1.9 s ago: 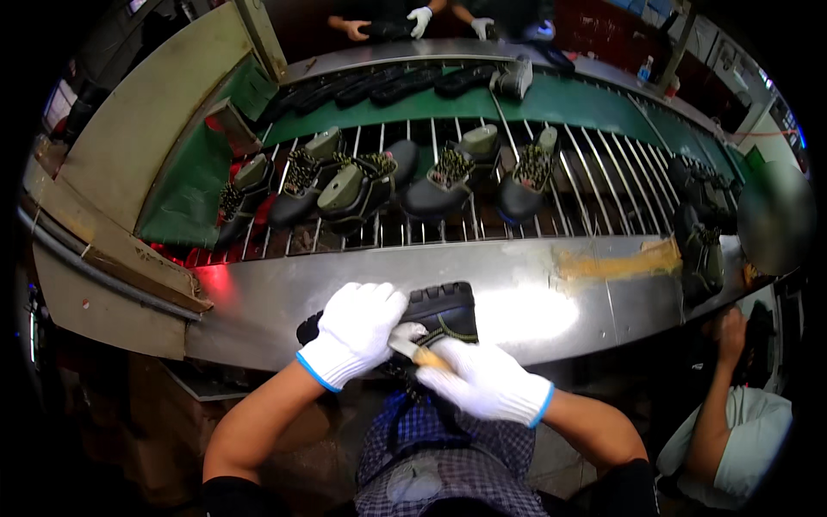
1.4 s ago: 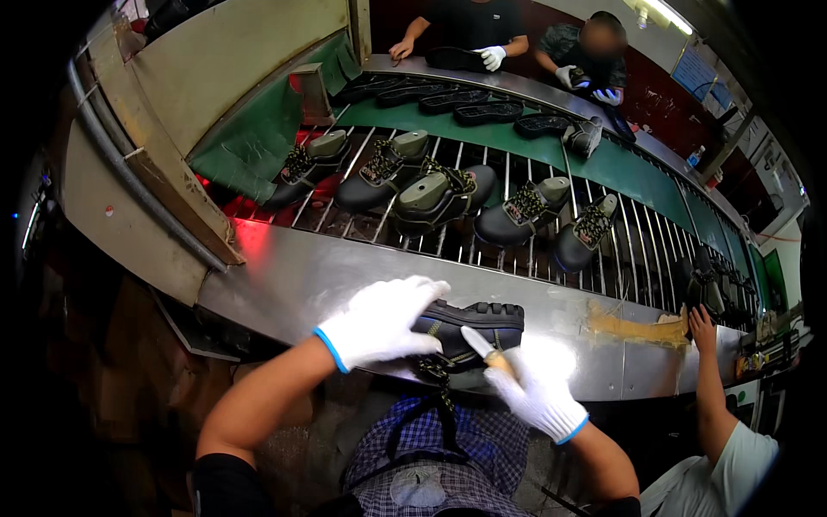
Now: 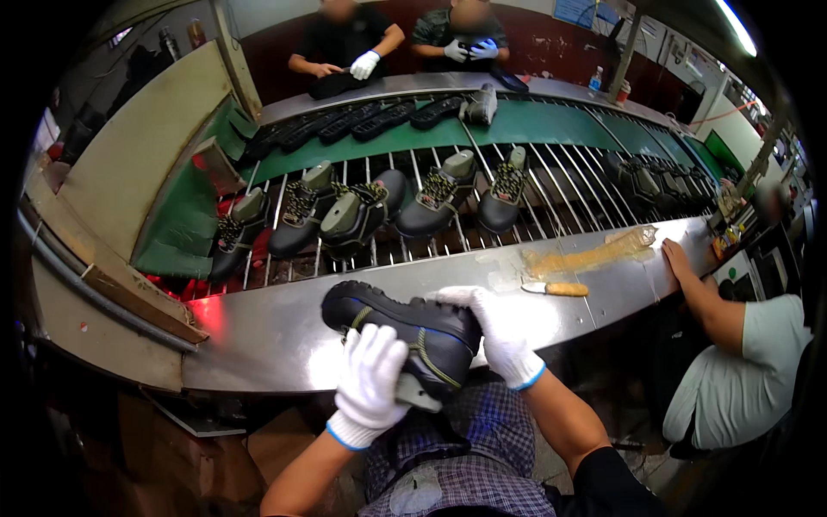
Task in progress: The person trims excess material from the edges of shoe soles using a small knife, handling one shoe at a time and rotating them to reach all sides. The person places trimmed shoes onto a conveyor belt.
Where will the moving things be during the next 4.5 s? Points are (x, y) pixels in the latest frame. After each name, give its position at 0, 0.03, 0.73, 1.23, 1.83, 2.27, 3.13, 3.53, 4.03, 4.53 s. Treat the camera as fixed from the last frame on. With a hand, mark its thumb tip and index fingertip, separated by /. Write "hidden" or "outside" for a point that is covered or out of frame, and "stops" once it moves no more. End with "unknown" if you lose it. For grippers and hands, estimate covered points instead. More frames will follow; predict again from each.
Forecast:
black safety shoe with sole: (411, 336) (411, 331) (461, 334) (573, 189) (611, 178) stops
black rubber sole: (349, 123) (349, 123) (349, 123) (349, 123) (349, 123) (359, 119) (258, 148) (251, 337) (232, 347) (232, 347)
black rubber sole: (384, 120) (384, 120) (384, 120) (384, 120) (384, 120) (397, 108) (370, 266) (369, 301) (354, 277) (349, 303)
black laced shoe upper on last: (504, 194) (504, 194) (504, 194) (504, 194) (504, 194) (504, 194) (504, 194) (504, 194) (563, 157) (532, 370)
left hand: (423, 374)/(409, 345) (417, 370)/(397, 334) (470, 414)/(483, 389) (337, 316)/(319, 277) (322, 148)/(320, 125) (340, 139)/(334, 121) (227, 196)/(229, 190) (266, 380)/(240, 375) (401, 337)/(388, 299) (516, 424)/(486, 319)
right hand: (466, 294)/(439, 296) (466, 286)/(436, 285) (511, 336)/(483, 337) (616, 190)/(586, 188) (447, 134)/(448, 116) (373, 131)/(373, 116) (375, 351)/(368, 337) (504, 225)/(501, 200) (575, 140)/(596, 153) (563, 349)/(510, 344)

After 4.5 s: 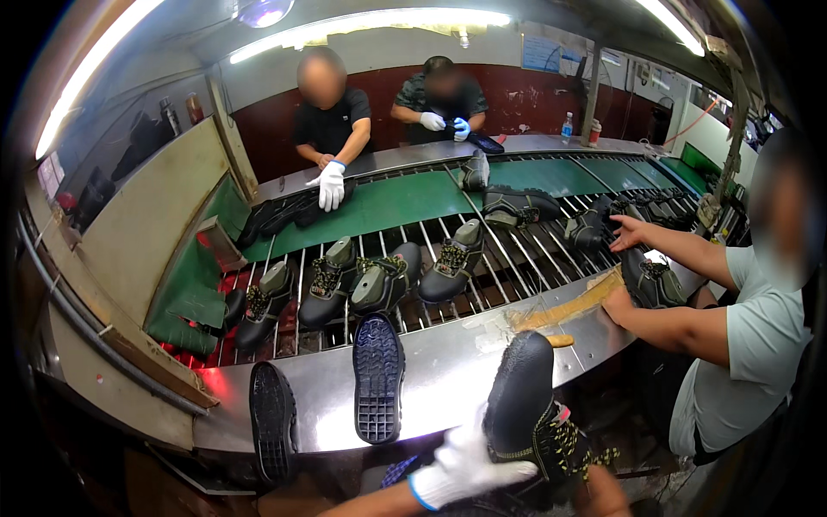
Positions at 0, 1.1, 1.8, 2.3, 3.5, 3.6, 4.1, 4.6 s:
black rubber sole: (379, 379) (441, 426) hidden hidden (368, 472) (371, 467) (383, 459) (357, 462)
black laced shoe upper on last: (532, 414) (472, 482) (463, 483) (444, 475) (455, 485) (457, 483) (458, 490) (437, 493)
left hand: (525, 457)/(489, 379) (444, 451)/(446, 410) (446, 484)/(450, 426) (439, 461)/(443, 399) (430, 491)/(435, 436) (432, 482)/(441, 436) (444, 488)/(443, 438) (423, 516)/(420, 488)
right hand: (556, 392)/(514, 396) (505, 469)/(470, 477) (487, 473)/(455, 484) (475, 466)/(442, 458) (480, 475)/(472, 417) (480, 476)/(472, 417) (490, 474)/(480, 420) (475, 495)/(466, 403)

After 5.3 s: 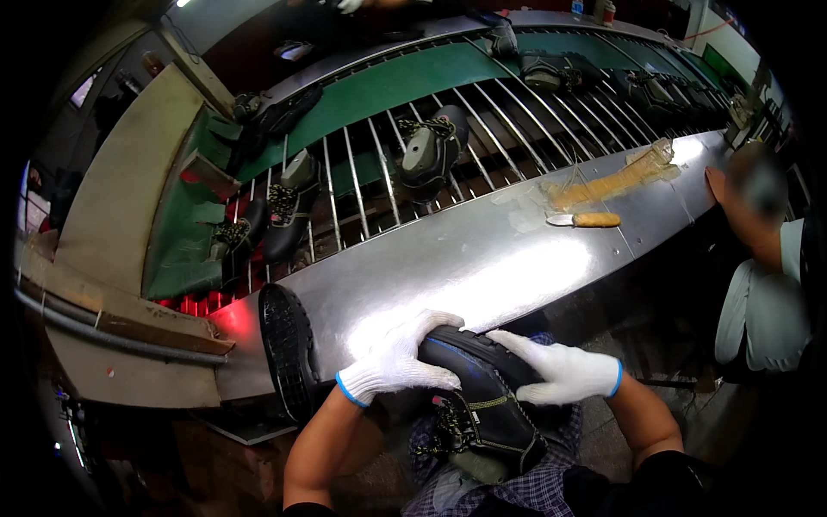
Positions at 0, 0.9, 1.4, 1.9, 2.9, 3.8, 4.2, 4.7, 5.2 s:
black rubber sole: (488, 349) (472, 342) (467, 346) (462, 350) hidden hidden (485, 424) (477, 428) (467, 433)
black laced shoe upper on last: (478, 403) (468, 403) (474, 421) (455, 402) (438, 402) (471, 372) (460, 361) (454, 373) (455, 376)
left hand: (454, 385)/(453, 322) (450, 369)/(448, 318) (467, 333)/(463, 332) (417, 314)/(433, 313) (403, 354)/(427, 345) (467, 319)/(482, 330) (481, 386)/(434, 331) (478, 396)/(435, 340) (465, 454)/(444, 415)
right hand: (518, 397)/(495, 332) (492, 376)/(489, 336) (497, 381)/(493, 343) (498, 444)/(490, 395) (415, 455)/(381, 334) (466, 463)/(478, 378) (464, 398)/(471, 320) (463, 421)/(456, 360) (471, 455)/(479, 408)

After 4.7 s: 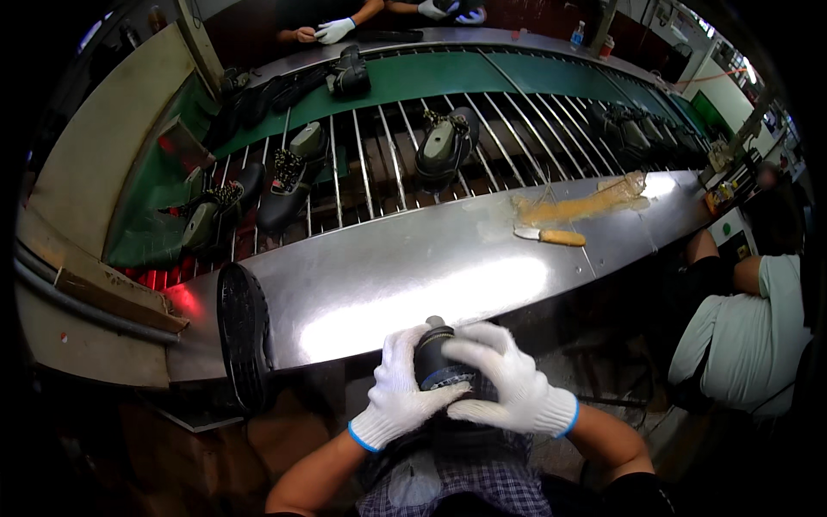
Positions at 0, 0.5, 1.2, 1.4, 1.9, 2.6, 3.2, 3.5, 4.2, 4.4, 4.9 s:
small wooden-handled knife: (552, 237) (552, 237) (552, 237) (552, 237) (552, 237) (548, 225) (386, 270) (388, 283) (391, 313) (418, 288) (418, 270)
black rubber sole: (463, 420) (457, 423) (455, 397) (455, 401) (469, 397) (386, 244) (400, 222) (395, 229) (398, 242) (398, 242) (414, 238)
black laced shoe upper on last: (445, 362) (446, 364) (442, 357) (445, 361) (447, 364) (401, 277) (403, 252) (399, 265) (394, 281) (392, 289) (391, 297)
left hand: (463, 388)/(423, 329) (452, 445)/(435, 404) (456, 421)/(423, 389) (455, 425)/(422, 388) (430, 363)/(437, 325) (387, 349)/(356, 331) (385, 311)/(343, 242) (379, 311)/(345, 252) (372, 336)/(361, 260) (370, 338)/(367, 264) (410, 297)/(387, 228)
right hand: (455, 410)/(454, 347) (459, 446)/(472, 396) (460, 424)/(462, 368) (461, 427)/(462, 367) (456, 432)/(452, 382) (560, 238)/(560, 225) (387, 285)/(409, 274) (378, 354)/(396, 329) (402, 320)/(419, 300) (422, 307)/(445, 294) (424, 281)/(421, 291)

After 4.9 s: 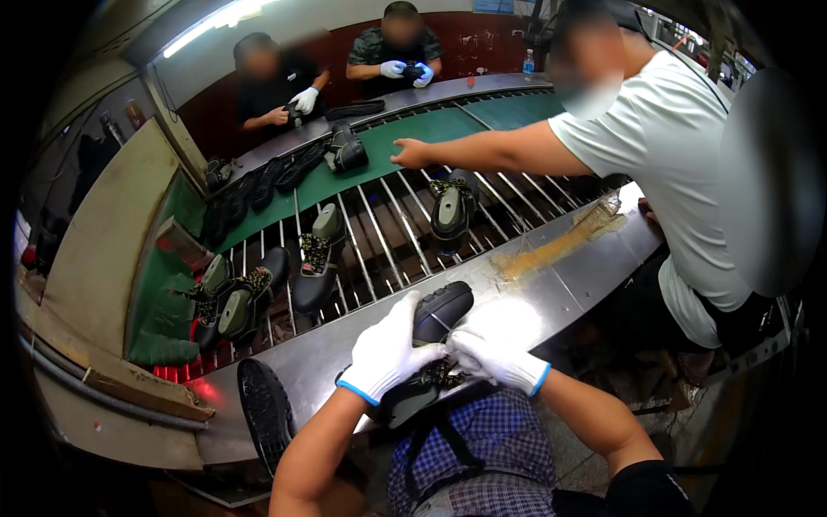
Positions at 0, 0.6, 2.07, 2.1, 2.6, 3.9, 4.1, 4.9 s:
small wooden-handled knife: (446, 327) (459, 374) (506, 297) (506, 298) (427, 341) (421, 359) (411, 354) (390, 379)
black rubber sole: (437, 300) (399, 337) (452, 295) (446, 293) (352, 356) (296, 378) (293, 380) hidden
black laced shoe upper on last: (426, 355) (411, 364) (426, 348) (421, 349) (368, 386) (386, 364) stops
left hand: (444, 352)/(411, 295) (394, 417)/(320, 366) (458, 332)/(439, 285) (445, 340)/(426, 287) (339, 404)/(305, 361) (402, 391)/(377, 327) (397, 386)/(371, 324) (393, 379)/(378, 321)
right hand: (454, 336)/(452, 345) (470, 383)/(468, 357) (496, 309)/(510, 293) (496, 308)/(508, 294) (427, 356)/(432, 337) (425, 370)/(423, 372) (414, 373)/(423, 375) (390, 400)/(409, 389)

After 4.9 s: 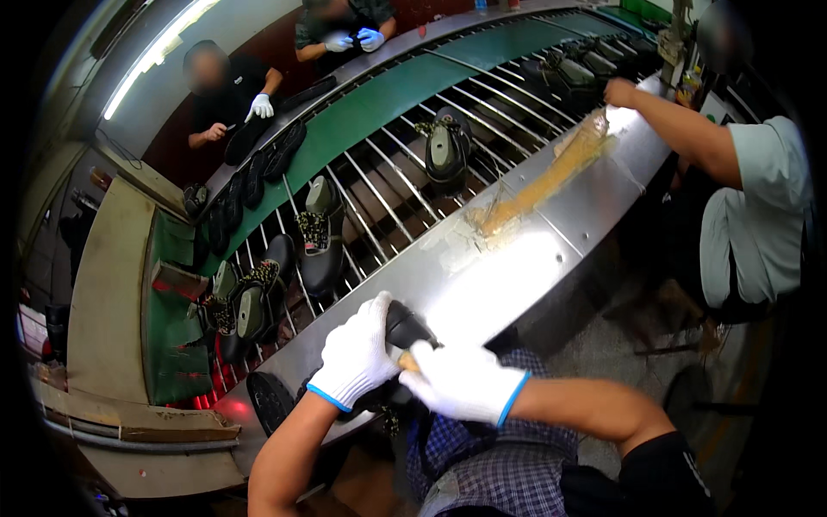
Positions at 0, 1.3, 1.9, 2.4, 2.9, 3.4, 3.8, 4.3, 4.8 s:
small wooden-handled knife: (404, 358) (430, 344) (364, 294) (443, 348) (368, 350) (409, 308) (460, 261) (480, 284) (480, 284)
black rubber sole: hidden hidden (292, 346) (348, 314) (360, 307) (378, 282) (327, 323) (364, 297) (360, 292)
black laced shoe upper on last: (401, 343) (397, 347) (315, 379) (368, 346) (366, 343) (383, 323) (389, 343) (380, 333) (370, 329)
left hand: (413, 354)/(385, 296) (409, 370)/(386, 303) (351, 412)/(277, 326) (360, 363)/(343, 311) (365, 366)/(347, 323) (386, 331)/(355, 281) (411, 373)/(403, 307) (419, 383)/(388, 346) (417, 383)/(364, 322)
right hand: (410, 379)/(431, 363) (433, 357)/(445, 356) (375, 300)/(369, 288) (440, 358)/(450, 338) (384, 356)/(408, 350) (416, 318)/(424, 298) (471, 247)/(469, 263) (424, 302)/(404, 291) (400, 282)/(399, 274)

